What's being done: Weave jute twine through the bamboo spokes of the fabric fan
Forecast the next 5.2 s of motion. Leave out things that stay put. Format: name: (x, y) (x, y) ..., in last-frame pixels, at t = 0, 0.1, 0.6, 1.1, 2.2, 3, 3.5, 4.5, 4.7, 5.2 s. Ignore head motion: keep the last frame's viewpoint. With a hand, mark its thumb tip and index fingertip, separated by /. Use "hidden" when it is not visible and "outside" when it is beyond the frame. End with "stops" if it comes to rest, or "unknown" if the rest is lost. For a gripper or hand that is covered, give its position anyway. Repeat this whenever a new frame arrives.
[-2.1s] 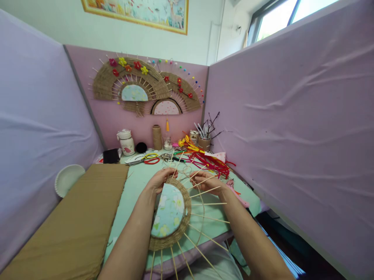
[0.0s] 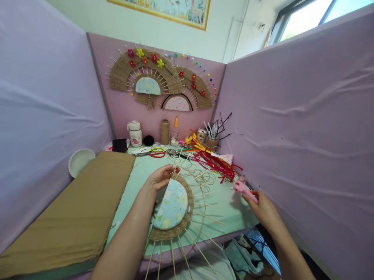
pink hot glue gun: (244, 190) (248, 185) (207, 168) (191, 168) (190, 167) (191, 167) (248, 189) (240, 196) stops
loose jute twine strand: (202, 179) (202, 179) (202, 179) (202, 179) (202, 179) (202, 179) (202, 179) (182, 170) (179, 167) (175, 168)
left hand: (174, 167)/(174, 167) (174, 168)/(174, 167) (177, 170)/(175, 170) (176, 169)/(175, 170) (176, 169)/(175, 170) (177, 169)/(175, 170) (176, 170)/(175, 169) (168, 162)/(169, 165) (168, 159)/(171, 163) (168, 158)/(167, 156)
right hand: (244, 194)/(248, 193) (248, 190)/(250, 188) (209, 174)/(205, 180) (192, 170)/(190, 179) (192, 169)/(190, 180) (193, 170)/(191, 180) (245, 189)/(249, 194) (198, 156)/(185, 167) (191, 156)/(175, 170) (191, 157)/(174, 166)

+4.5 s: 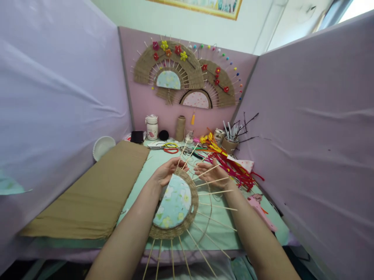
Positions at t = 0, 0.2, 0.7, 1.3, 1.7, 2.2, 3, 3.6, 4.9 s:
loose jute twine strand: (195, 168) (193, 165) (189, 165) (189, 163) (189, 163) (191, 161) (198, 161) (212, 160) (221, 166)
left hand: (181, 158)/(182, 161) (181, 155)/(183, 159) (182, 154)/(180, 152) (185, 156)/(182, 157) (185, 157)/(182, 158) (184, 157)/(181, 158) (194, 159)/(187, 154) (190, 154)/(186, 155) (194, 155)/(188, 157)
right hand: (214, 156)/(198, 165) (206, 155)/(188, 167) (206, 156)/(186, 163) (206, 156)/(185, 162) (206, 156)/(186, 162) (208, 156)/(187, 163) (186, 169)/(183, 162) (208, 149)/(208, 146) (209, 148)/(208, 144)

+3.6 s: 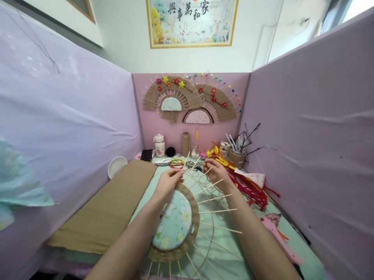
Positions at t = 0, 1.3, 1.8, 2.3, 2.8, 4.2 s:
loose jute twine strand: (200, 175) (207, 180) (198, 180) (198, 181) (198, 180) (202, 178)
left hand: (187, 170)/(185, 171) (190, 171)/(186, 172) (186, 170)/(183, 173) (180, 166)/(184, 172) (180, 164)/(181, 172) (182, 172)/(182, 171)
right hand: (206, 164)/(207, 161) (207, 163)/(207, 159) (204, 181)/(202, 177) (204, 181)/(201, 177) (205, 180)/(202, 178) (202, 155)/(202, 155)

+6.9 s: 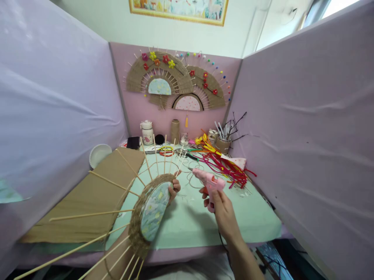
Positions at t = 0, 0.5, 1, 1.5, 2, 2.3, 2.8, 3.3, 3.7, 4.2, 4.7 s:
floral fabric fan with bare bamboo spokes: (150, 212) (148, 210) (149, 212) (149, 212) (150, 212) (150, 212) (149, 211) (153, 205) (152, 209) (163, 196) (173, 200)
pink hot glue gun: (211, 184) (197, 179) (196, 179) (196, 179) (196, 179) (196, 179) (212, 183) (247, 203) stops
loose jute twine strand: (191, 173) (191, 173) (191, 173) (191, 173) (191, 173) (191, 173) (191, 173) (191, 173) (191, 173) (213, 180) (212, 180)
left hand: (171, 181)/(170, 175) (167, 181)/(168, 174) (167, 183)/(169, 177) (169, 181)/(168, 178) (165, 181)/(166, 176) (168, 181)/(168, 177) (166, 180)/(171, 172) (169, 176)/(175, 167) (174, 176)/(180, 168) (174, 175)/(177, 166) (178, 172)/(179, 164)
right hand: (214, 189)/(204, 191) (199, 185)/(192, 191) (198, 185)/(192, 192) (198, 185)/(192, 192) (198, 185)/(192, 192) (197, 185)/(192, 192) (213, 190)/(207, 192) (245, 205)/(251, 207) (204, 182)/(205, 171) (186, 167)/(185, 170) (185, 161)/(184, 164)

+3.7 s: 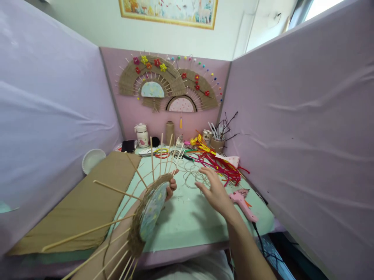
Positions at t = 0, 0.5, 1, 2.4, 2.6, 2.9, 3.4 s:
floral fabric fan with bare bamboo spokes: (148, 212) (158, 199) (169, 201) (172, 207) stops
loose jute twine strand: (192, 176) (207, 180) stops
left hand: (169, 177)/(175, 169) (168, 177)/(172, 167) (173, 173)/(174, 165) (170, 162)/(171, 164) (170, 162)/(172, 164) (171, 163)/(172, 165) (174, 165)/(169, 161)
right hand: (199, 182)/(199, 171) (180, 168)/(180, 171) (179, 162)/(179, 165) unknown

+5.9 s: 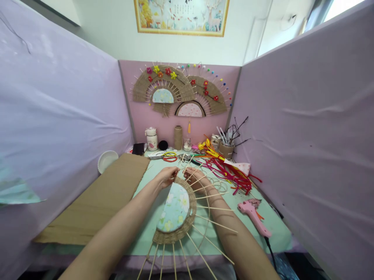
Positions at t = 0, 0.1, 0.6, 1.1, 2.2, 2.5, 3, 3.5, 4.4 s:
loose jute twine strand: hidden (216, 186) (214, 186) (214, 186) (213, 185) (203, 180) (200, 180) (200, 182) (194, 177)

